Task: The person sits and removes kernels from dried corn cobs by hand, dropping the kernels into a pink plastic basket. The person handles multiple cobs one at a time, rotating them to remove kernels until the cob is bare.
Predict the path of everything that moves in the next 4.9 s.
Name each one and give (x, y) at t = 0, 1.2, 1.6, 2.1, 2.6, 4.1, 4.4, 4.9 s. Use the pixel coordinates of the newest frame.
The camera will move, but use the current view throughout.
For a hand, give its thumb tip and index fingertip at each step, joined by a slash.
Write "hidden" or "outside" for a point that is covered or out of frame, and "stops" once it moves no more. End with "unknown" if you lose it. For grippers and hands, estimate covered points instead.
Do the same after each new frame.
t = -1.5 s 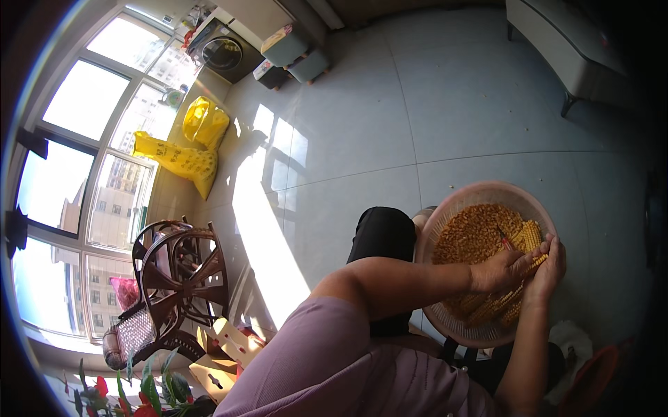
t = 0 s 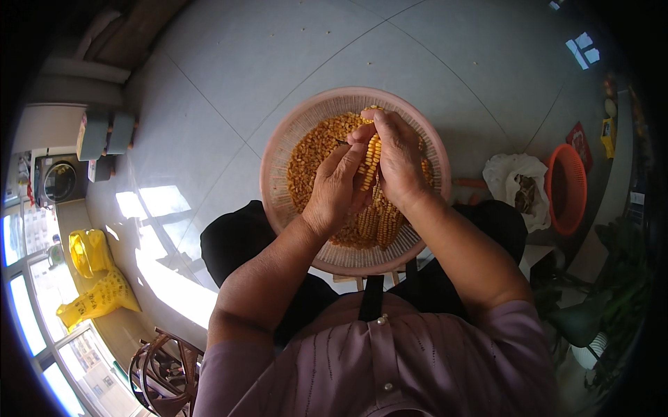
partly shelled corn cob with reddish core: (369, 162) (357, 149) (357, 150) (360, 160) (363, 173) (363, 173) (363, 160) (368, 165)
left hand: (356, 142)/(370, 146) (343, 138)/(353, 133) (342, 136)/(355, 136) (350, 149)/(361, 149) (364, 167)/(364, 154) (367, 164)/(373, 146) (366, 168)/(362, 140) (351, 137)/(372, 164)
right hand: (380, 112)/(363, 115) (367, 121)/(344, 117) (366, 124)/(348, 117) (361, 135)/(357, 131) (361, 140)/(364, 142) (352, 147)/(356, 151) (373, 124)/(357, 126) (370, 131)/(364, 141)

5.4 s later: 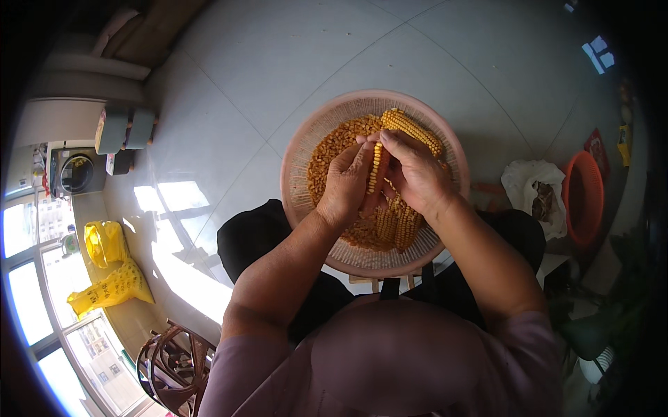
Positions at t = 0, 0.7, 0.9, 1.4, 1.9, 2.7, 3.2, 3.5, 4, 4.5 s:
partly shelled corn cob with reddish core: (375, 169) (380, 162) (379, 158) (380, 157) (374, 151) (374, 153) (405, 133) (401, 136) (402, 138) (393, 133)
left hand: (368, 141)/(386, 149) (370, 143)/(385, 154) (370, 144)/(384, 156) (375, 151)/(383, 157) (360, 147)/(378, 152) (359, 137)/(380, 153) (387, 160)/(390, 163) (378, 157)/(385, 162) (382, 164)/(386, 167) (370, 152)/(380, 150)
right hand: (387, 130)/(372, 140) (397, 121)/(379, 127) (399, 115)/(377, 129) (387, 125)/(383, 147) (372, 139)/(376, 155) (376, 126)/(365, 149) (418, 98)/(406, 112) (414, 100)/(400, 117) (417, 100)/(403, 119) (413, 104)/(391, 109)

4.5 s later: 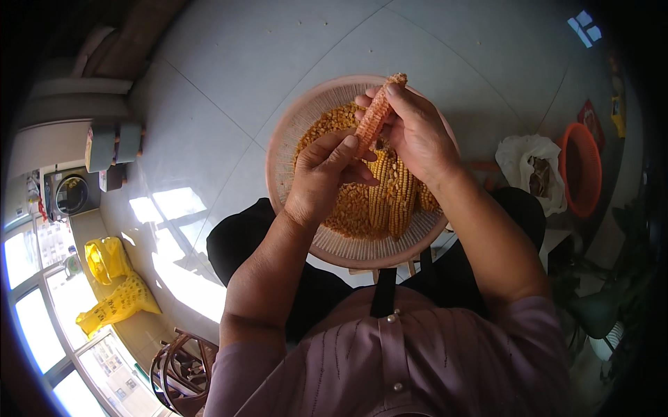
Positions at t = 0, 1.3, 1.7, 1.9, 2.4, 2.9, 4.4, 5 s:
full yellow corn cob: (378, 196) (378, 196) (378, 196) (378, 196) (383, 203) (381, 186) (364, 174) (350, 185)
red-handled screwdriver: (358, 137) (358, 137) (358, 137) (358, 137) (361, 136) (366, 131) (378, 157) (377, 198)
left hand: (354, 139)/(365, 137) (357, 181)/(353, 176) (374, 184)/(366, 172) (383, 186)/(369, 173) (392, 187)/(373, 160) (398, 196)/(373, 171) (375, 178)/(355, 153) (378, 204)/(358, 170)
right hand: (394, 85)/(372, 93) (504, 183)/(502, 184) (520, 181)/(514, 179) (531, 137)/(522, 134) (363, 141)/(366, 126) (380, 133)/(382, 134) (379, 172)/(373, 169) (374, 216)/(370, 193)

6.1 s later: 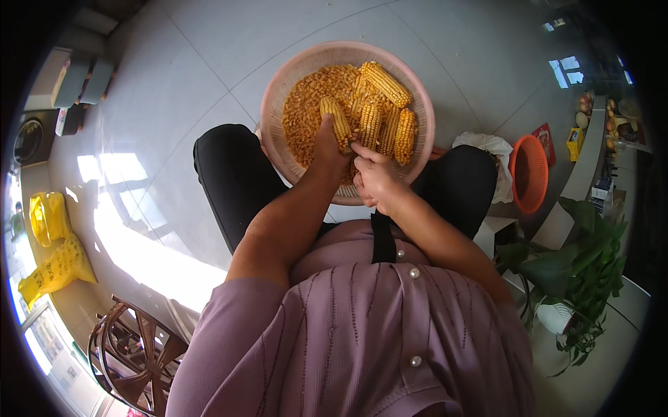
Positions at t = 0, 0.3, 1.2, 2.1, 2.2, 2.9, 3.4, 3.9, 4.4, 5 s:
full yellow corn cob: (336, 123) (336, 123) (332, 123) (327, 119) (327, 119) (326, 119) (321, 113) (320, 117) (317, 114) (315, 115)
red-handled screwdriver: (353, 146) (350, 144) (345, 137) (338, 127) (337, 126) hidden hidden hidden hidden hidden
left hand: (325, 113)/(344, 117) (324, 115)/(344, 118) (321, 110)/(339, 119) (317, 111)/(341, 110) (318, 110)/(343, 109) (315, 116)/(340, 114) (314, 114)/(341, 115) (310, 118)/(334, 120) (311, 119)/(334, 121) (307, 116)/(330, 116)
right hand: (358, 159)/(352, 148) (351, 153)/(347, 139) (350, 156)/(349, 149) (338, 146)/(340, 147) (339, 142)/(340, 145) (339, 150)/(339, 149) (331, 135)/(330, 140) (330, 134)/(330, 141) (327, 120)/(330, 129) (326, 127)/(327, 134)

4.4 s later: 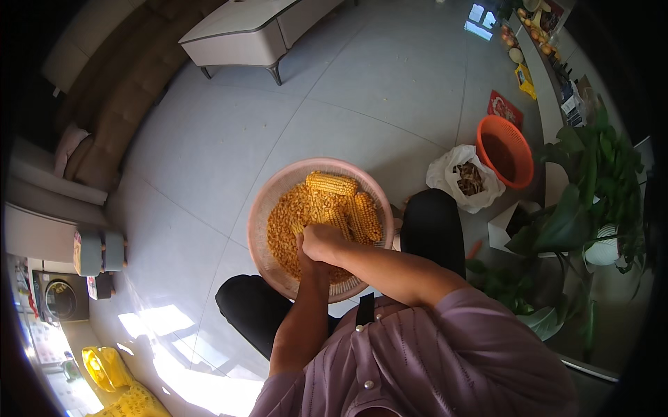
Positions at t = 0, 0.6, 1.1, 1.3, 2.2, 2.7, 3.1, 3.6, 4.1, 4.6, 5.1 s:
full yellow corn cob: (301, 230) (300, 233) (299, 232) (300, 232) (312, 243) (314, 243) (312, 241) (317, 243) (312, 234) (317, 229) (295, 234)
left hand: (299, 236)/(316, 229) (294, 237)/(311, 227) (295, 236)/(312, 224) (296, 233)/(316, 223) (300, 239)/(314, 228) (302, 237)/(315, 228) (302, 235)/(319, 233) (307, 236)/(326, 236) (301, 227)/(326, 227) (313, 227)/(333, 226) (297, 238)/(309, 237)
right hand: (305, 238)/(312, 242) (306, 244)/(311, 248) (305, 236)/(312, 237) (305, 236)/(313, 235) (324, 238)/(328, 240) (319, 237)/(322, 236) (314, 232)/(317, 233) (316, 221)/(316, 219) (334, 206)/(341, 204) (309, 189)/(305, 207) (289, 202)/(286, 212)

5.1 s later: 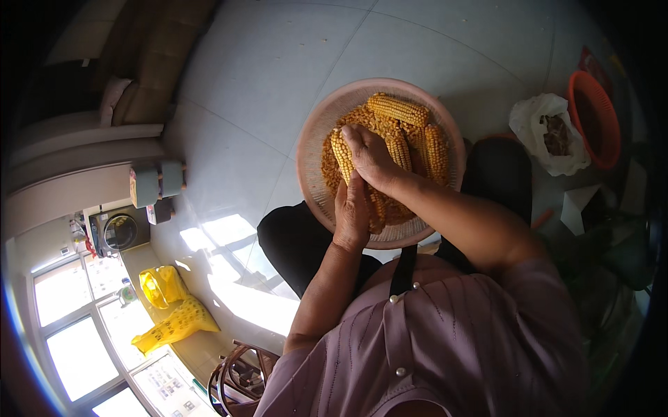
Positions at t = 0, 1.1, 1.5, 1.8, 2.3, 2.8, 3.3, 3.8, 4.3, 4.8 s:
left hand: (350, 173)/(366, 170) (355, 184)/(359, 173) (354, 184)/(359, 170) (354, 184)/(361, 170) (362, 184)/(365, 171) (363, 181)/(363, 174) (361, 178)/(364, 171) (355, 175)/(359, 165) (362, 180)/(359, 167) (362, 182)/(358, 163)
right hand: (343, 129)/(341, 140) (344, 129)/(335, 144) (351, 131)/(333, 133) (348, 128)/(334, 134) (357, 117)/(347, 136) (345, 131)/(341, 135) (352, 132)/(344, 142) (351, 136)/(337, 136) (349, 140)/(336, 141) (346, 148)/(338, 151)

